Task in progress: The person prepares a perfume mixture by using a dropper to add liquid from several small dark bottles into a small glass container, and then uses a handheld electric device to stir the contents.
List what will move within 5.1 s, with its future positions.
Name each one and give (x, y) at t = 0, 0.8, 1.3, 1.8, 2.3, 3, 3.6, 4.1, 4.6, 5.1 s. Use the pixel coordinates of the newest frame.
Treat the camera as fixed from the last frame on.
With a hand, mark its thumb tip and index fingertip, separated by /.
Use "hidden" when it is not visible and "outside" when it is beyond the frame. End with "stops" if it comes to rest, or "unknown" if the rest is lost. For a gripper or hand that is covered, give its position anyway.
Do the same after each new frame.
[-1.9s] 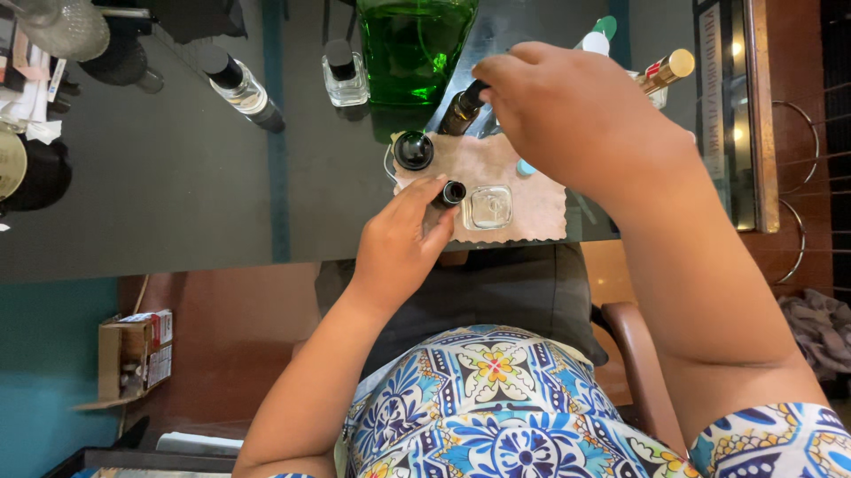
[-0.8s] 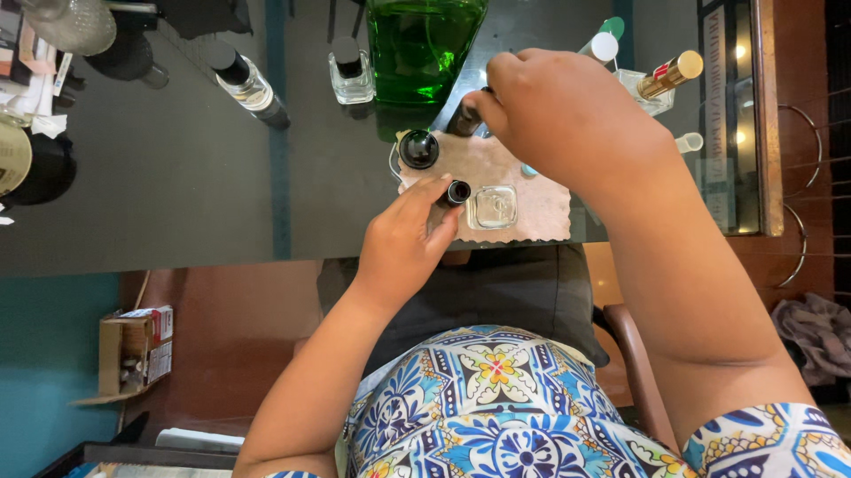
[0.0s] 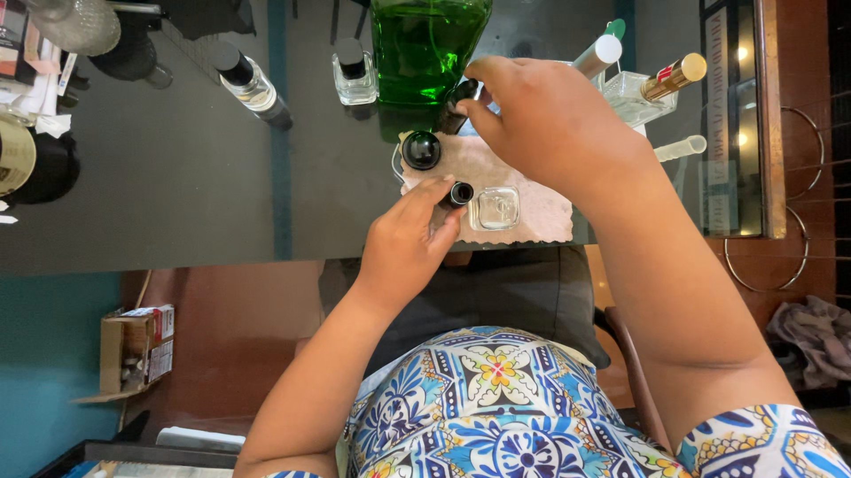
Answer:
small dark bottle (takes the blue cap): (457, 195) (456, 196) (459, 194) (450, 201) (452, 198) (451, 198) (450, 199) (450, 197) (448, 200) (477, 142)
light blue bottle cap: hidden hidden (485, 191) (458, 199) (463, 195) (462, 194) (460, 197) (461, 195) (458, 197) (495, 139)
left hand: (453, 212)/(450, 182) (458, 212)/(451, 189) (456, 210)/(454, 184) (448, 213)/(450, 185) (451, 214)/(451, 181) (448, 213)/(451, 181) (450, 212)/(448, 182) (452, 214)/(448, 184) (447, 212)/(447, 185) (454, 212)/(423, 171)
right hand: (471, 103)/(474, 80) (559, 175)/(550, 176) (495, 196)/(485, 174) (481, 201)/(475, 205) (458, 217)/(485, 191) (463, 214)/(484, 194) (471, 212)/(479, 191) (456, 218)/(501, 196) (460, 210)/(480, 196) (488, 158)/(500, 128)

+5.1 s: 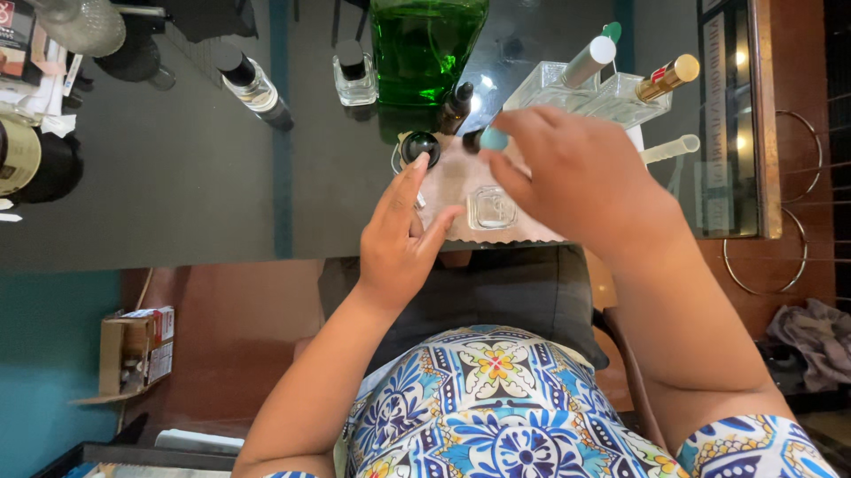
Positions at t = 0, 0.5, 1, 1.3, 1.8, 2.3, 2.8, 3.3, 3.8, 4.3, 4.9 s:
small dark bottle (takes the blue cap): (476, 141) (476, 123) (478, 125) (485, 125) stops
light blue bottle cap: (493, 138) (485, 110) (486, 113) (493, 111) stops
white handheld electric stirrer: (637, 141) (637, 141) (637, 141) (637, 141) (637, 141) (716, 174) (799, 287) (819, 297) (772, 265) (748, 257) (636, 186)
left hand: (454, 210)/(422, 169) (443, 205)/(443, 198) (454, 211)/(445, 199) (451, 211)/(445, 198) (458, 207)/(452, 190) (470, 215)/(464, 194) (492, 229)/(484, 196) (505, 239)/(504, 186) (504, 235)/(506, 186) (502, 235)/(507, 187) (506, 226)/(509, 200)
right hand: (487, 156)/(498, 126) (497, 120)/(504, 96) (490, 130)/(492, 78) (512, 168)/(516, 120) (659, 227)/(690, 216) (672, 210)/(699, 181) outside/(827, 309) (835, 325)/(833, 265) (800, 284)/(825, 219) (789, 258)/(803, 210) (695, 184)/(736, 90)

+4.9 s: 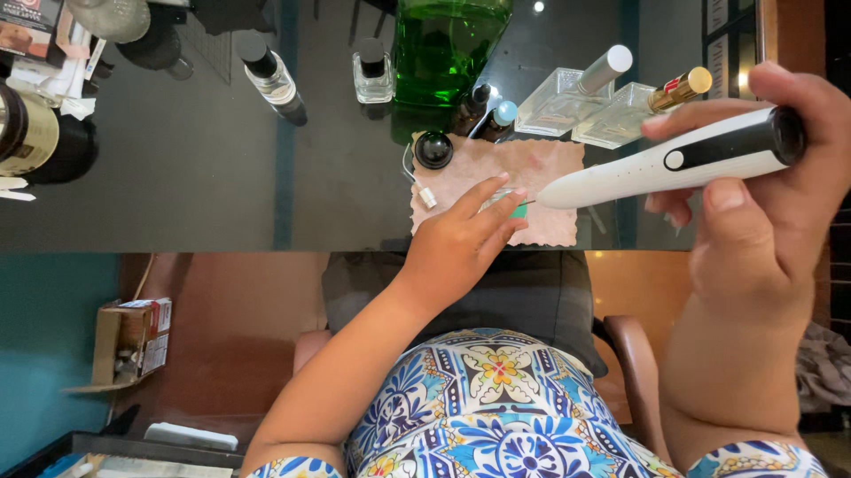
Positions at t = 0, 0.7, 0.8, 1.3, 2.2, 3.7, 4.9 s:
white handheld electric stirrer: (672, 162) (676, 157) (693, 153) (701, 151) (699, 153) (676, 152) (688, 148)
right hand: (711, 183)/(754, 93) (655, 150)/(736, 82) (668, 147)/(749, 76) (684, 147)/(763, 62) (684, 151)/(762, 63) (672, 147)/(743, 70) (689, 144)/(753, 69)

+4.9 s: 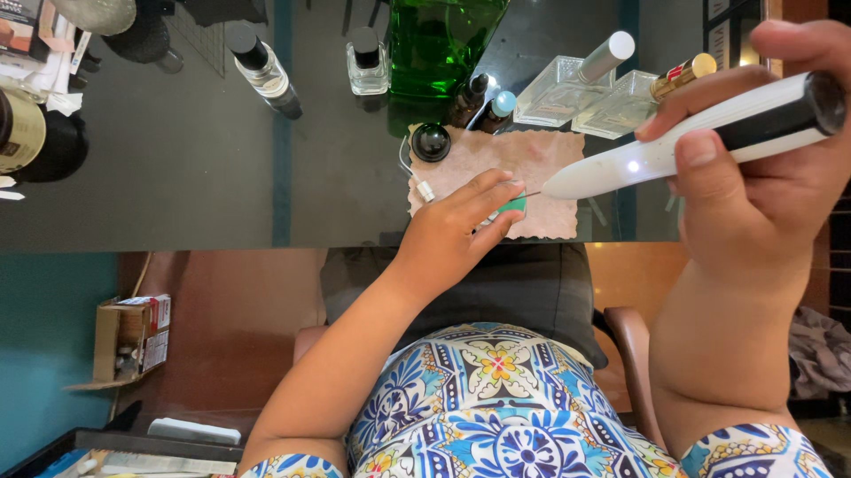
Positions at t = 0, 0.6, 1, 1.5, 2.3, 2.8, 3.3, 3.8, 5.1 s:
white handheld electric stirrer: (695, 138) (703, 142) (694, 143) (688, 147) (698, 147) (696, 151) (695, 153) (669, 164) (656, 168)
right hand: (693, 133)/(761, 52) (709, 137)/(769, 56) (690, 141)/(768, 57) (679, 144)/(758, 62) (698, 146)/(767, 63) (690, 147)/(765, 66) (686, 152)/(761, 71) (629, 189)/(724, 117) (640, 194)/(668, 121)

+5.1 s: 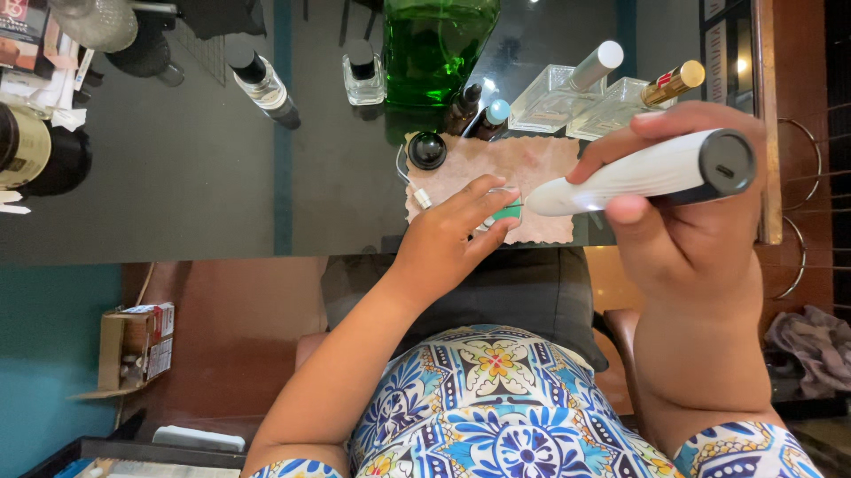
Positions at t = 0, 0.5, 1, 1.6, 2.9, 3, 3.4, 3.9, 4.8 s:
white handheld electric stirrer: (641, 177) (646, 168) (657, 162) (674, 154) (660, 173) (661, 173) (673, 173) (725, 162) (729, 151)
small square clear glass container: (501, 208) (502, 208) (502, 207) (503, 207) (506, 208) (506, 208) (507, 208) (534, 194) (537, 190)
left hand: (510, 222)/(514, 196) (510, 221)/(514, 196) (511, 222)/(514, 195) (511, 221)/(514, 196) (512, 229)/(518, 193) (511, 231)/(517, 193) (507, 231)/(519, 195) (531, 220)/(545, 182) (530, 198)/(550, 173)
right hand: (624, 203)/(652, 130) (626, 196)/(657, 126) (624, 195)/(659, 122) (638, 192)/(684, 115) (623, 214)/(662, 131) (620, 216)/(664, 133) (633, 213)/(680, 136) (685, 195)/(731, 122) (691, 185)/(733, 113)

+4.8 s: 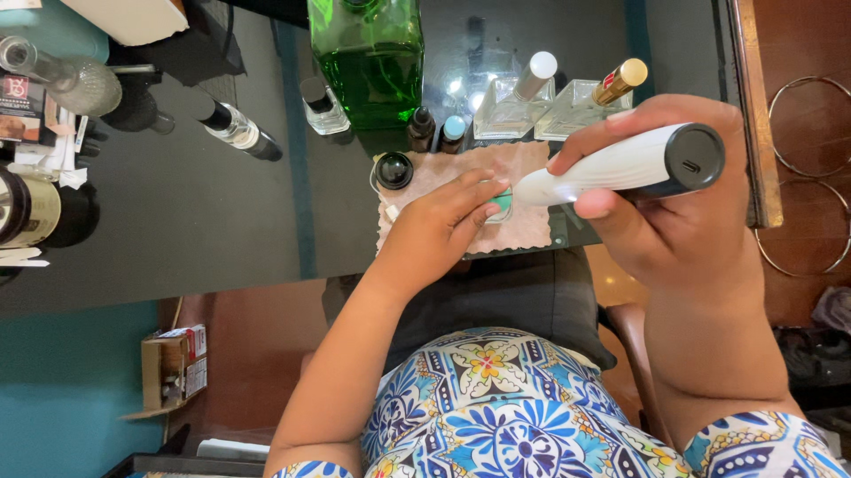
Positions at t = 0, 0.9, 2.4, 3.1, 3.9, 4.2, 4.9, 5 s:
white handheld electric stirrer: (621, 169) (633, 165) (631, 131) (619, 137) (615, 142) (618, 140) (632, 147) (627, 148)
right hand: (586, 206)/(625, 129) (600, 204)/(638, 125) (612, 145)/(645, 95) (597, 151)/(628, 96) (589, 160)/(615, 106) (594, 161)/(622, 104) (611, 168)/(641, 107) (606, 172)/(637, 110)

